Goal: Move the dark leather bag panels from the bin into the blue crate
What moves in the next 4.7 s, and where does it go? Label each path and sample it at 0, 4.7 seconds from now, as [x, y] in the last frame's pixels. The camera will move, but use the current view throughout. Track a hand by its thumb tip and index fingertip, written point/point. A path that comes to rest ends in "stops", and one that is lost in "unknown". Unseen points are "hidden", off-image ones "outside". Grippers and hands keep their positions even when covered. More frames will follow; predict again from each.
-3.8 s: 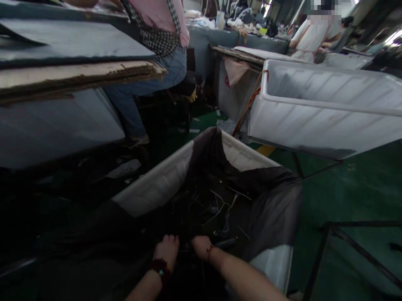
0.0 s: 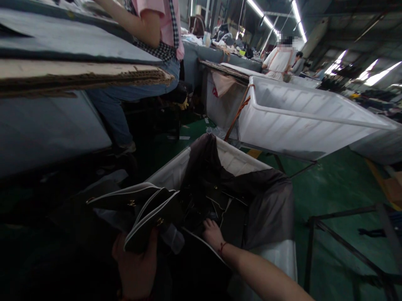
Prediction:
left hand: [153, 234]/[150, 228] [183, 222]/[186, 218]
right hand: [203, 238]/[203, 237] [186, 257]/[183, 253]

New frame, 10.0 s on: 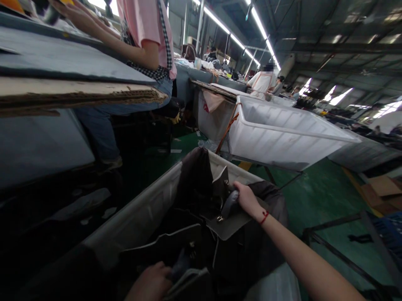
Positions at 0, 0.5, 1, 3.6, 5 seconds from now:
stack of dark leather bag panels: [168, 261] [153, 227] [154, 229] hidden hidden
dark leather bag panel with handle: [227, 207] [176, 237] [175, 241] hidden hidden
left hand: [169, 294]/[172, 295] [162, 244]/[159, 237] [162, 246]/[160, 240] unknown

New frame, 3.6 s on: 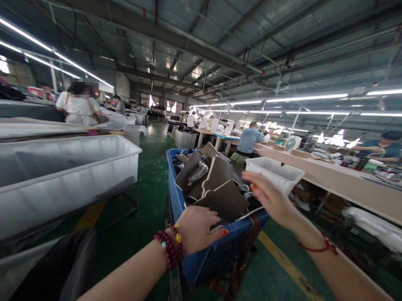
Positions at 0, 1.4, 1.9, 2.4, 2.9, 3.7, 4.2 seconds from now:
left hand: [228, 236]/[225, 224] outside unknown
right hand: [250, 193]/[241, 185] outside outside outside unknown

